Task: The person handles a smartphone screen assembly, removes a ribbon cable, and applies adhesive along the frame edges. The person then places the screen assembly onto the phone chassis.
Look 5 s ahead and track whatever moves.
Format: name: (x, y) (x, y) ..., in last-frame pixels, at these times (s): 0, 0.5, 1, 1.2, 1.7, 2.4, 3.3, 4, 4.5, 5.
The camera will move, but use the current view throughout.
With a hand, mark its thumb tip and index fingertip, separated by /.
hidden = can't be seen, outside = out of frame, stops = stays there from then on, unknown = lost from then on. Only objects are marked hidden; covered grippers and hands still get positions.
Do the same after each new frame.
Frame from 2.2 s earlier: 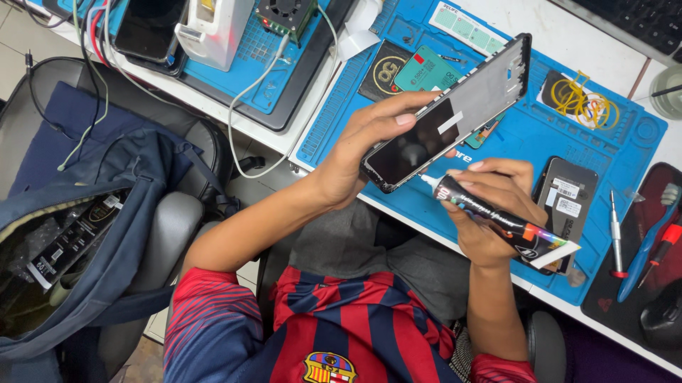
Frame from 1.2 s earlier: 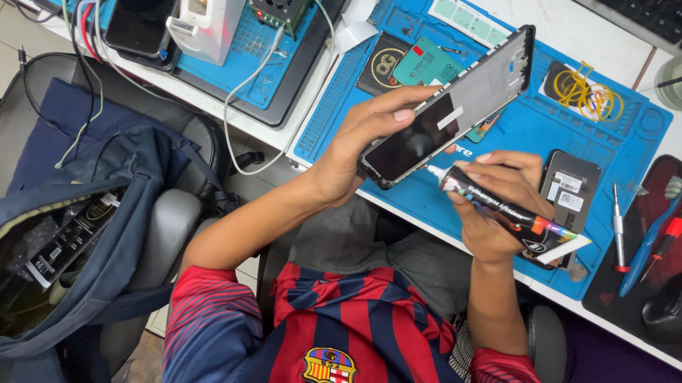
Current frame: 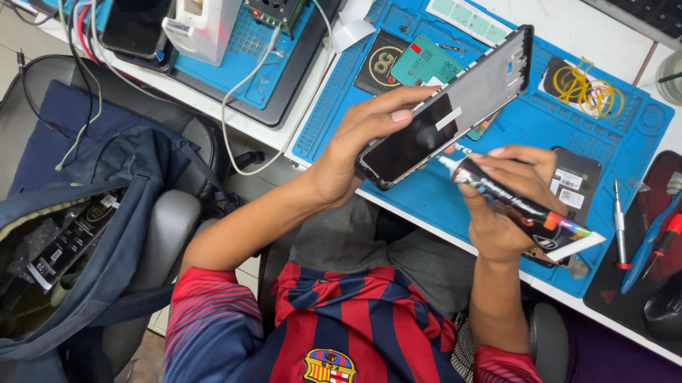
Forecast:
black and silver phone chassis: (447, 110) (447, 109) (448, 110) (446, 110) (446, 110) (444, 110) (443, 113) (442, 115) (444, 116) (451, 140)
black adhesive tube: (520, 209) (524, 208) (522, 208) (517, 210) (519, 210) (521, 210) (525, 209) (528, 206) (530, 208) (587, 220)
left hand: (400, 118)/(441, 95) (399, 119)/(443, 97) (399, 118)/(444, 96) (399, 118)/(443, 96) (400, 118)/(443, 96) (399, 118)/(442, 96) (398, 118)/(441, 100) (399, 118)/(443, 100) (401, 118)/(446, 102) (395, 135)/(458, 121)
right hand: (450, 180)/(480, 168) (455, 179)/(484, 169) (454, 177)/(484, 166) (452, 178)/(482, 169) (456, 178)/(486, 168) (454, 178)/(487, 169) (461, 178)/(491, 168) (463, 177)/(493, 165) (467, 176)/(497, 164) (515, 194)/(542, 176)

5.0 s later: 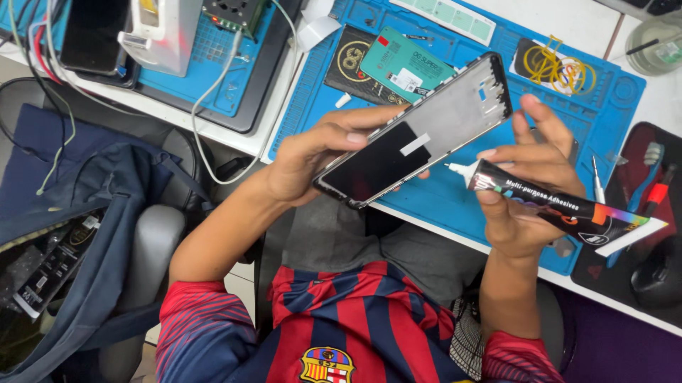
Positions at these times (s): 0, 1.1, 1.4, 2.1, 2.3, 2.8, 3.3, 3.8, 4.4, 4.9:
black and silver phone chassis: (415, 135) (401, 139) (402, 139) (401, 141) stops
black adhesive tube: (554, 205) (504, 212) (506, 211) (513, 211) (517, 208) (517, 207) (515, 208) (524, 204) (527, 206) (531, 207)
right hand: (483, 186)/(508, 163) (442, 197)/(460, 177) (441, 194)/(460, 175) (447, 189)/(470, 169) (448, 189)/(471, 168) (449, 188)/(472, 168) (453, 188)/(477, 169) (454, 183)/(477, 162) (461, 183)/(484, 162) (462, 184)/(484, 163)

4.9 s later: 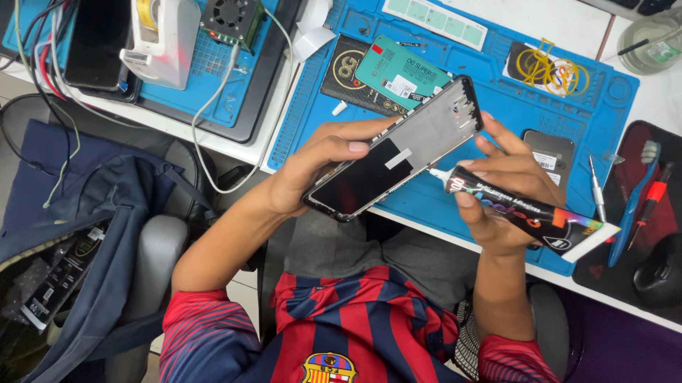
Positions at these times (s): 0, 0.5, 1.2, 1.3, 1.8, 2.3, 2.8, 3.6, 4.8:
black adhesive tube: (524, 211) (519, 211) (530, 210) (530, 212) (534, 210) (534, 211) (534, 212) (543, 209) (546, 210)
right hand: (456, 188)/(478, 168) (460, 189)/(481, 167) (465, 187)/(487, 164) (465, 187)/(487, 163) (469, 181)/(489, 161) (475, 182)/(494, 162) (475, 182)/(493, 162) (481, 178)/(500, 160) (488, 177)/(503, 160)

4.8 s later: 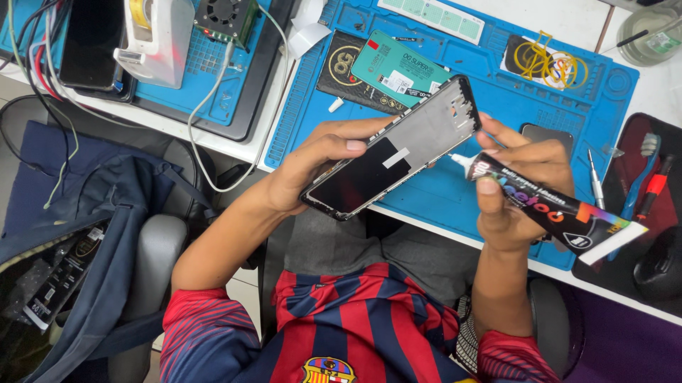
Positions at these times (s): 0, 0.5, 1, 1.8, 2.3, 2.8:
black adhesive tube: (548, 206) (555, 205) (546, 208) (552, 208) (546, 214) (563, 209)
right hand: (489, 173)/(504, 155) (492, 171)/(515, 155) (487, 172)/(508, 155) (491, 175)/(514, 159) (488, 176)/(506, 159) (496, 175)/(519, 160)

